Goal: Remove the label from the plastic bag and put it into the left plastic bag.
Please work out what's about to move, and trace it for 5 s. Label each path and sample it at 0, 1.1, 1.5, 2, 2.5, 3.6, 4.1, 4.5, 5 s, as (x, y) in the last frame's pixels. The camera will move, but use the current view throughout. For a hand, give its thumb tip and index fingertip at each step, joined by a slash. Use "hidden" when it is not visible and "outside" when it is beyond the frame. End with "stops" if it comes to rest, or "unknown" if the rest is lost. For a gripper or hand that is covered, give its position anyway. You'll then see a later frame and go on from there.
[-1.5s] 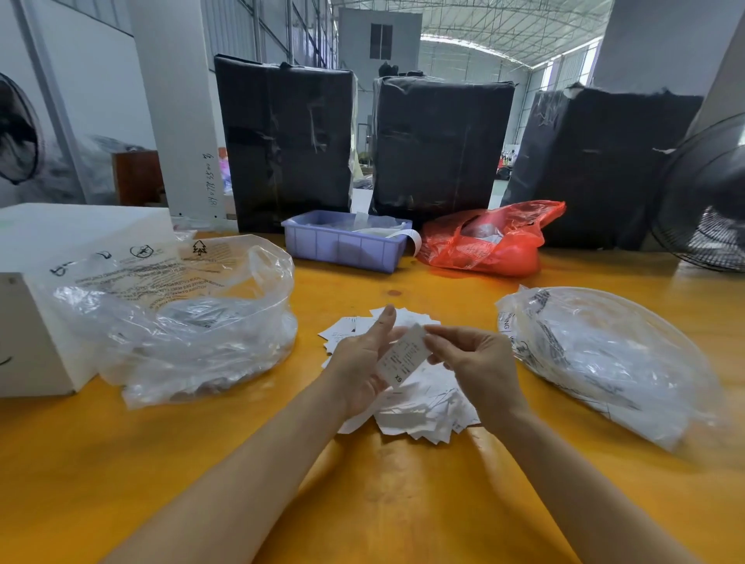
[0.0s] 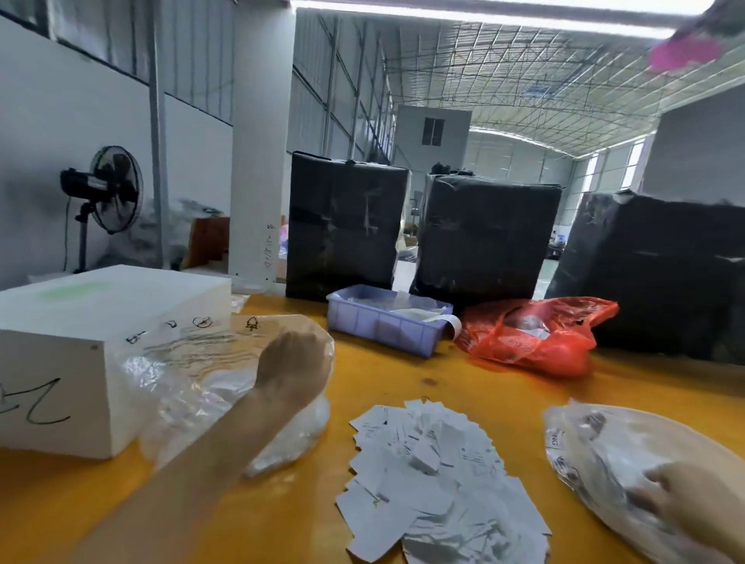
white printed size label: hidden hidden hidden hidden hidden hidden (451, 412) (468, 413) (477, 393)
left hand: (328, 344)/(327, 333) (412, 474)/(436, 461) (410, 464)/(433, 457) (441, 390)/(460, 434) (429, 420)/(430, 425) (416, 420)/(410, 411) (419, 407)/(418, 409) (426, 413)/(424, 413) (437, 422)/(431, 421)
right hand: (616, 496)/(614, 492) (662, 496)/(663, 487) (671, 464)/(668, 445) (478, 413)/(476, 402) (448, 426)/(450, 414) (440, 434)/(442, 451) (476, 434)/(470, 423) (470, 405)/(473, 405) (475, 394)/(493, 380)

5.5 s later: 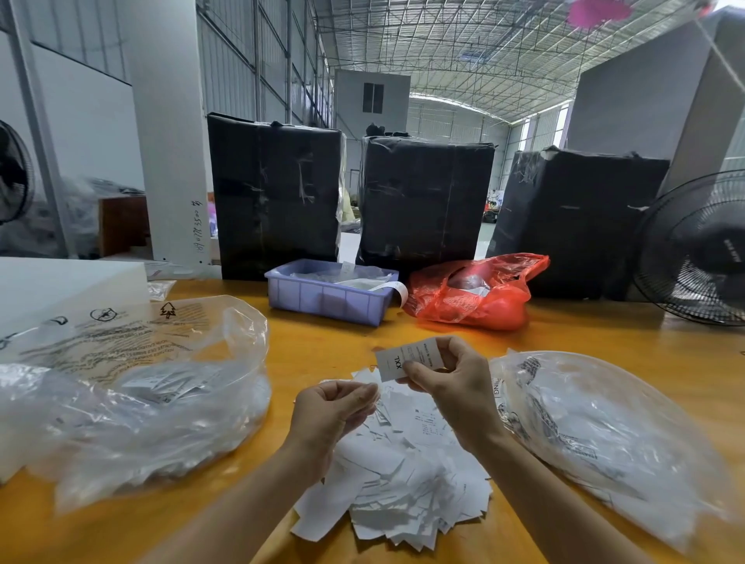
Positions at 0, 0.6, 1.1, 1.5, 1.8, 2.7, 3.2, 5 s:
white printed size label: (409, 359) (408, 364) (411, 358) (407, 365) (408, 365) (398, 395) (394, 407) (312, 332)
left hand: (377, 389)/(371, 389) (378, 385)/(378, 391) (376, 381)/(389, 396) (373, 385)/(385, 388) (376, 386)/(391, 390) (366, 381)/(377, 390) (382, 391)/(391, 403) (303, 330)/(304, 334)
right hand: (404, 363)/(416, 349) (402, 368)/(413, 356) (405, 362)/(417, 349) (403, 368)/(412, 356) (403, 368)/(414, 355) (392, 401)/(396, 380) (388, 413)/(394, 385) (458, 336)/(453, 331)

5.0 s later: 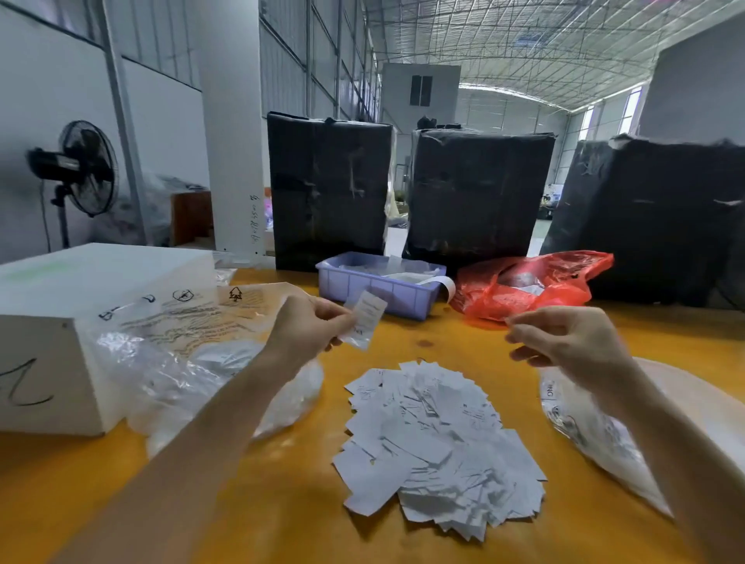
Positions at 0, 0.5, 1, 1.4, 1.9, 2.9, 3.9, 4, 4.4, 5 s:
white printed size label: hidden hidden hidden hidden hidden hidden hidden hidden (433, 389) (447, 421)
left hand: (355, 317)/(355, 321) (223, 331)/(213, 324) (313, 321)/(299, 297) (427, 403)/(433, 393) (482, 349)/(488, 381) (450, 388)/(445, 393) (415, 377)/(415, 370) (409, 371)/(411, 371) (400, 360)/(401, 367) (424, 382)/(416, 382)
right hand: (511, 331)/(505, 326) (602, 420)/(632, 415) (650, 400)/(659, 408) (638, 401)/(664, 421) (488, 365)/(489, 346) (634, 360)/(667, 356) (429, 450)/(417, 409) (427, 471)/(411, 429) (455, 379)/(450, 390) (448, 413)/(448, 414)

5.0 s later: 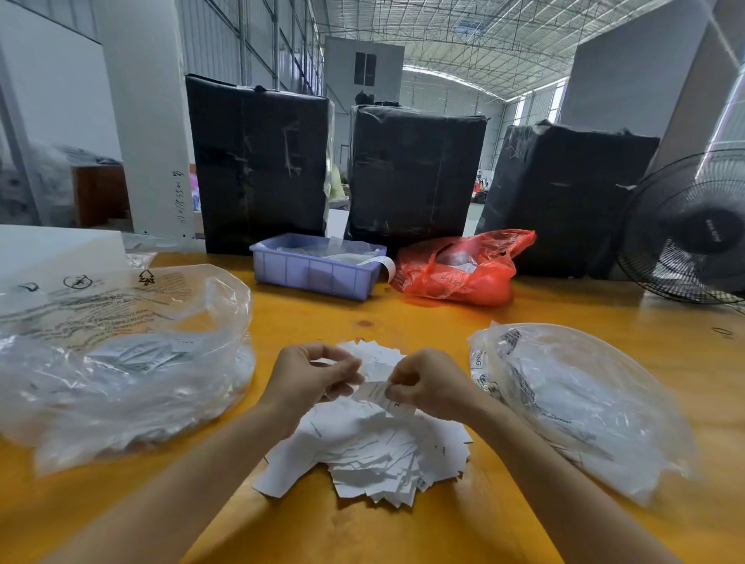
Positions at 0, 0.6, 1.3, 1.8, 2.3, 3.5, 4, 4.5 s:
white printed size label: (384, 398) (406, 315) (406, 322) (404, 323) (399, 326) (395, 330) (407, 321) (398, 325)
left hand: (360, 361)/(353, 362) (381, 363)/(376, 364) (379, 361)/(374, 360) (376, 359)/(373, 359) (373, 355)/(369, 356) (374, 362)/(367, 360) (372, 355)/(372, 354) (381, 355)/(384, 360)
right hand: (385, 389)/(385, 390) (389, 335)/(390, 324) (385, 342)/(389, 336) (384, 341)/(388, 337) (380, 346)/(383, 341) (375, 349)/(380, 344) (385, 336)/(389, 331) (378, 339)/(383, 329)

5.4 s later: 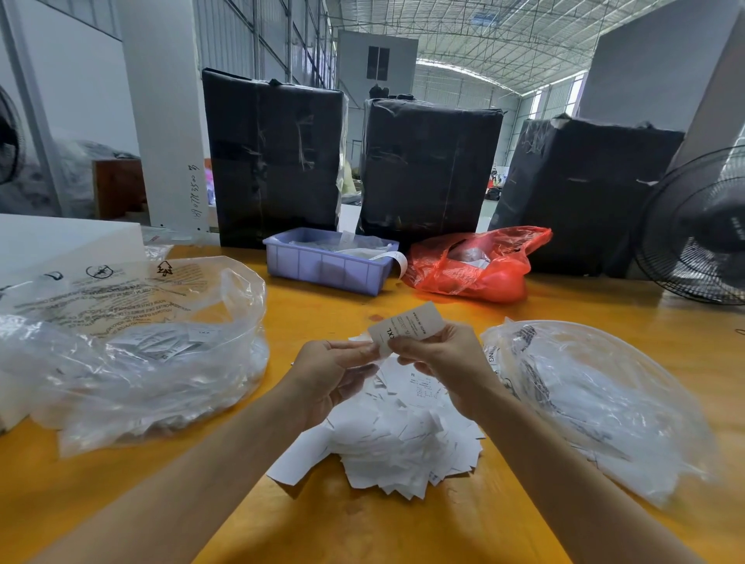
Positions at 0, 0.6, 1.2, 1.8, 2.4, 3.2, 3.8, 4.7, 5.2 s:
white printed size label: (406, 329) (406, 341) (418, 349) (415, 359) (414, 358) (415, 383) (365, 391) (351, 329) hidden
left hand: (383, 350)/(385, 349) (391, 366)/(387, 350) (400, 381)/(389, 351) (398, 386)/(386, 353) (386, 359)/(384, 347) (398, 379)/(400, 352) (380, 349)/(381, 361) (345, 328)/(341, 330) (110, 325)/(111, 323)
right hand: (388, 342)/(391, 332) (388, 355)/(390, 356) (396, 369)/(398, 363) (398, 385)/(398, 373) (395, 369)/(399, 374) (402, 405)/(409, 403) (381, 366)/(388, 366) (423, 316)/(421, 310) (585, 374)/(586, 379)

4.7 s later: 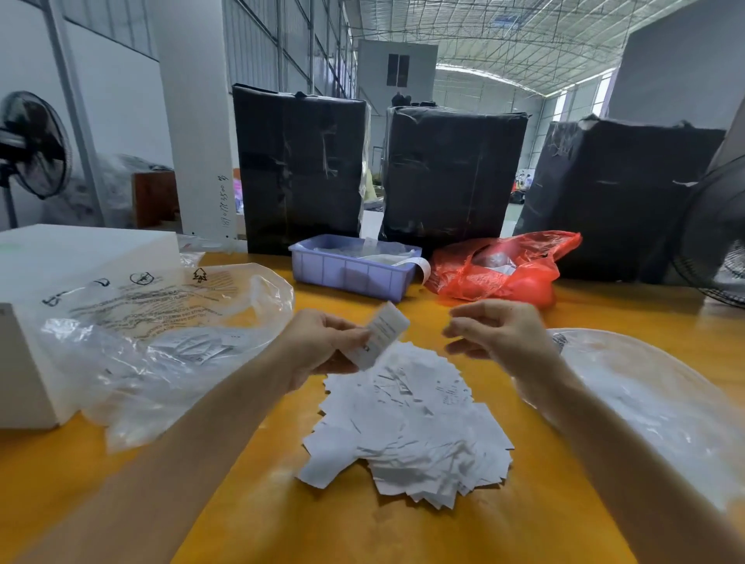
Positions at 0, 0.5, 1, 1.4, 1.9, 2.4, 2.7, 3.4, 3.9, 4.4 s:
white printed size label: hidden hidden hidden hidden hidden hidden hidden (447, 358) (423, 356) (438, 337)
left hand: (370, 334)/(367, 336) (149, 328)/(150, 327) (319, 309)/(318, 291) (404, 383)/(410, 370) (456, 351)/(464, 367) (376, 359)/(382, 366) (385, 366)/(389, 373) (390, 359)/(396, 371) (402, 366)/(398, 368) (415, 367)/(410, 368)
right hand: (449, 323)/(447, 317) (619, 385)/(620, 390) (615, 397)/(615, 400) (625, 375)/(615, 383) (457, 363)/(458, 341) (444, 370)/(437, 370) (402, 400)/(418, 357) (440, 361)/(444, 348) (430, 360)/(419, 347) (428, 334)/(429, 332)

